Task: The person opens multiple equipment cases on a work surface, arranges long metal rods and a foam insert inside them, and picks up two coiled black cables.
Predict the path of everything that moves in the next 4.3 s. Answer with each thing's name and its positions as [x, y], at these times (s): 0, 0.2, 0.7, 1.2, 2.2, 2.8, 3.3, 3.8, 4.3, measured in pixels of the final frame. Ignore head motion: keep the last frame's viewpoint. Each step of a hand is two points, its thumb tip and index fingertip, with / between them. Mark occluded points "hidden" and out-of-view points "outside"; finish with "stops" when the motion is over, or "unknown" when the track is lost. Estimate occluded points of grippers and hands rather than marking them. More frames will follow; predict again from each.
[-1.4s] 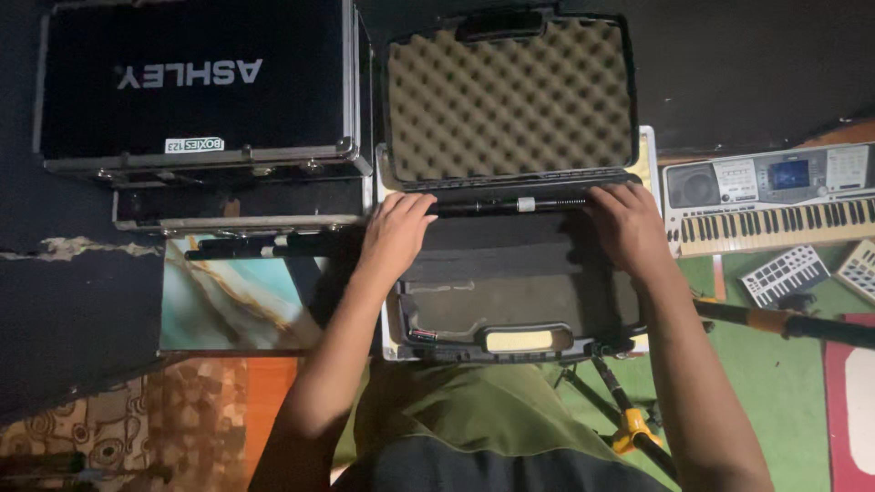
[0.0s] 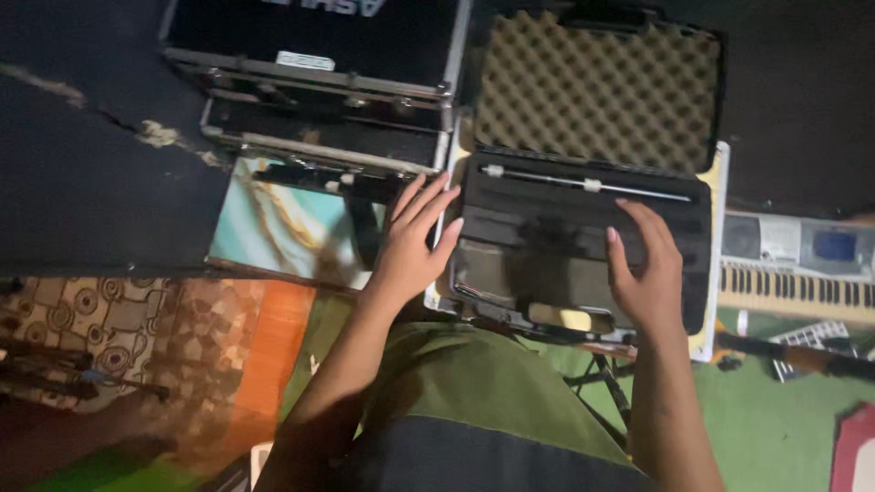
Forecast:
black shotgun microphone with one tape band: [335, 186] [335, 186] [335, 186] [335, 186] [316, 197] [286, 190] [326, 196] [486, 237] [576, 255]
left hand: [458, 224]/[456, 189] [388, 233]/[382, 200] [208, 215]/[198, 189] [164, 179]/[161, 158] [244, 186]/[239, 177] [158, 169]/[166, 157] [195, 167]/[199, 153] [359, 195]/[355, 197] [454, 227]/[452, 229]
right hand: [614, 235]/[621, 207] [553, 239]/[558, 210] [372, 221]/[372, 193] [304, 201]/[313, 178] [369, 209]/[390, 201] [381, 212]/[390, 205] [431, 230]/[444, 227] [614, 285]/[619, 284] [708, 292]/[719, 291]

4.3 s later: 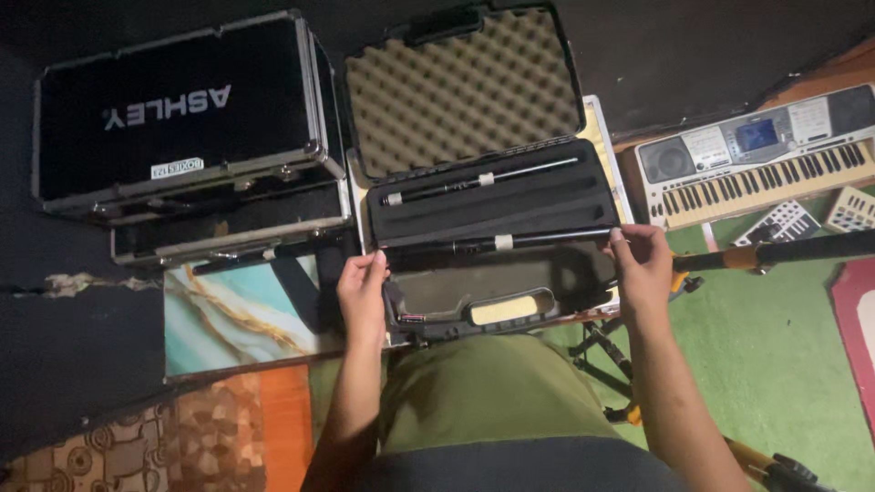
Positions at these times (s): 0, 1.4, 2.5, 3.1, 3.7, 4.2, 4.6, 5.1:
black shotgun microphone with one tape band: [498, 243] [488, 204] [500, 186] stops
left hand: [378, 260]/[379, 262] [399, 226]/[393, 219] [377, 252]/[342, 216] [143, 355]/[92, 330] outside [18, 300]/outside [191, 271]/[186, 251] [209, 269]/[216, 250]
right hand: [614, 234]/[624, 230] [586, 197]/[584, 170] [530, 211]/[527, 170] [362, 239]/[345, 201] [165, 274]/[156, 235] [173, 266]/[176, 226] [291, 248]/[310, 224] [320, 236]/[336, 222]

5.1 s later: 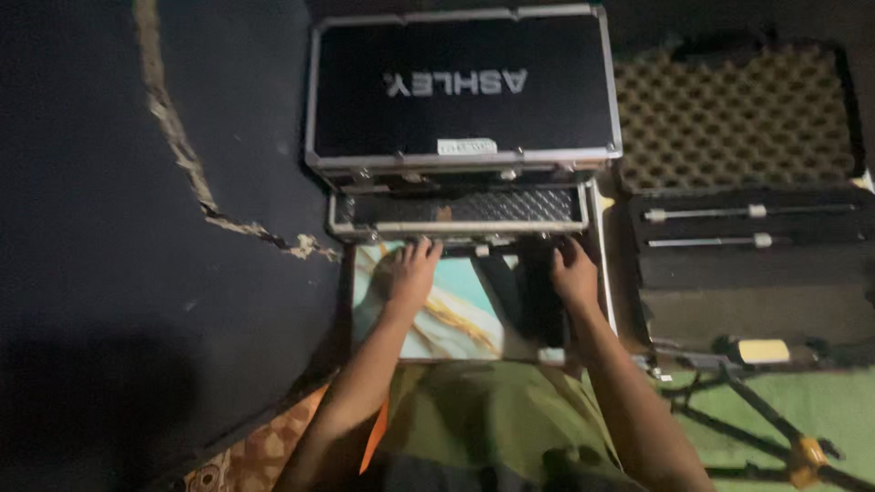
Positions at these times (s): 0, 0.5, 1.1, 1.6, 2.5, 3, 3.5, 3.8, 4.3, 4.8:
black shotgun microphone with one tape band: [483, 251] [491, 235] [525, 242] [644, 280] [804, 282] [773, 249] [766, 248] [775, 240] stops
left hand: [428, 255]/[437, 237] [430, 254]/[429, 230] [394, 252]/[377, 225] [513, 252]/[503, 240] [706, 259]/[700, 261] [714, 255]/[706, 243] [736, 280]/[723, 251] [745, 278]/[728, 247] [665, 301]/[647, 275] [499, 293]/[486, 273]
right hand: [555, 244]/[568, 232] [597, 223]/[594, 214] [688, 249]/[702, 232] [840, 334]/[851, 329] outside outside outside outside [855, 285]/[863, 251] [640, 290]/[645, 258]

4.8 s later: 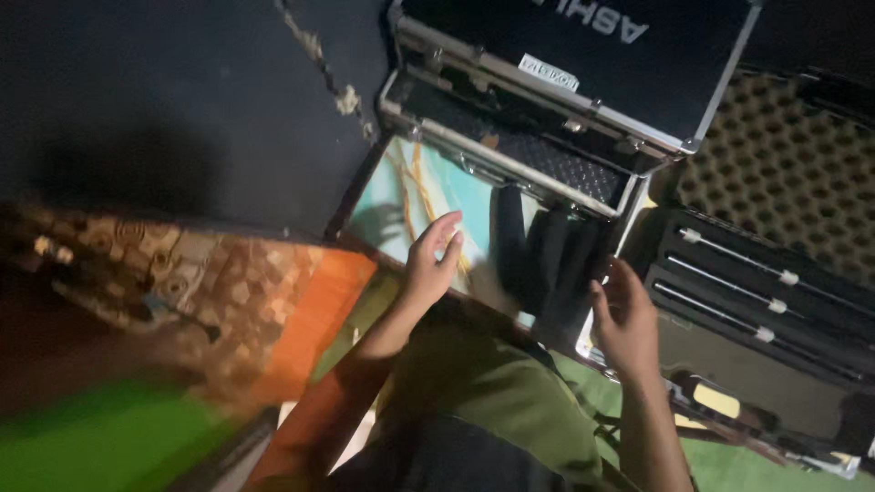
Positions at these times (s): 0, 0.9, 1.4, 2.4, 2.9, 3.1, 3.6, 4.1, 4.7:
black foam windscreen: [507, 239] [491, 207] [497, 205] [612, 274] [704, 331] [729, 346] [735, 343] [712, 324] [705, 319]
left hand: [461, 235]/[458, 213] [499, 210]/[484, 195] [482, 199]/[468, 164] [569, 228]/[559, 220] [672, 305]/[675, 274] [705, 332]/[711, 310] [729, 349]/[741, 324] [711, 333]/[720, 311] [700, 319]/[702, 306]
right hand: [593, 287]/[614, 261] [494, 232]/[500, 211] [512, 241]/[529, 212] [678, 339]/[691, 336] [792, 394]/[829, 383] [825, 409]/[831, 383] [807, 388]/[821, 366] [779, 362]/[801, 349] [781, 356]/[801, 357]

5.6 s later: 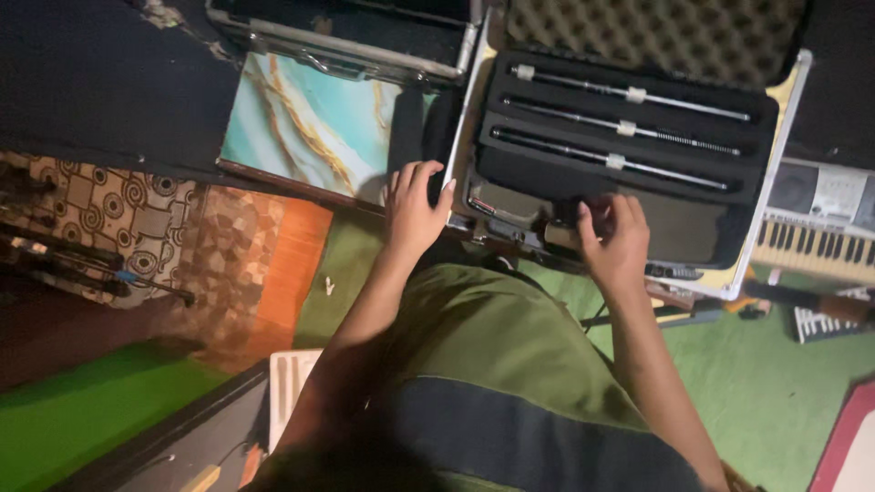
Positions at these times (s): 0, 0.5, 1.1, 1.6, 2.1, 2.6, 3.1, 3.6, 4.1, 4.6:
black foam windscreen: [406, 134] [406, 134] [406, 134] [382, 112] [341, 87] [323, 83] [426, 100] [591, 142] [669, 158] [651, 150]
left hand: [452, 185]/[439, 167] [363, 164]/[332, 129] [240, 74]/[223, 34] [370, 110]/[373, 82] [312, 102]/[322, 60] [277, 102]/[288, 66] [373, 109]/[387, 69] [541, 146]/[555, 102] [608, 166]/[622, 130] [597, 155]/[605, 126]
right hand: [583, 207]/[595, 206] [502, 157]/[514, 129] [344, 83]/[365, 56] [370, 119]/[391, 89] [323, 81]/[376, 29] [350, 64]/[376, 49] [480, 99]/[498, 73] [652, 159]/[673, 146] [729, 173]/[748, 161] [710, 161]/[728, 148]

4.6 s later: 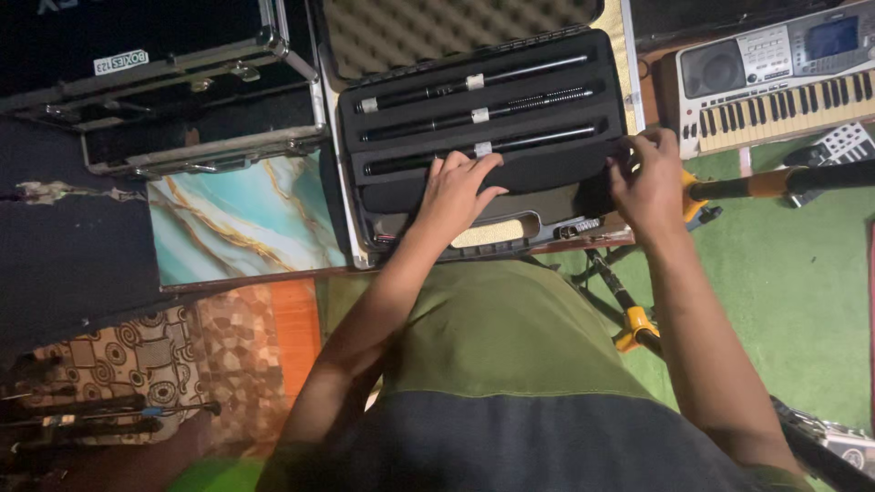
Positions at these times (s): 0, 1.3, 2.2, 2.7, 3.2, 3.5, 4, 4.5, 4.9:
left hand: [503, 194]/[499, 164] [501, 192]/[504, 175] [484, 199]/[483, 167] [482, 207]/[484, 172] [474, 208]/[475, 165] [471, 206]/[473, 164] [445, 207]/[438, 165] [396, 203]/[364, 151] [150, 238]/[92, 186]
right hand: [614, 159]/[625, 142] [554, 198]/[564, 161] [550, 182]/[544, 156] [519, 207]/[518, 167] [505, 219]/[515, 169] [507, 217]/[518, 168] [517, 208]/[524, 165] [507, 208]/[521, 159] [353, 211]/[354, 159]

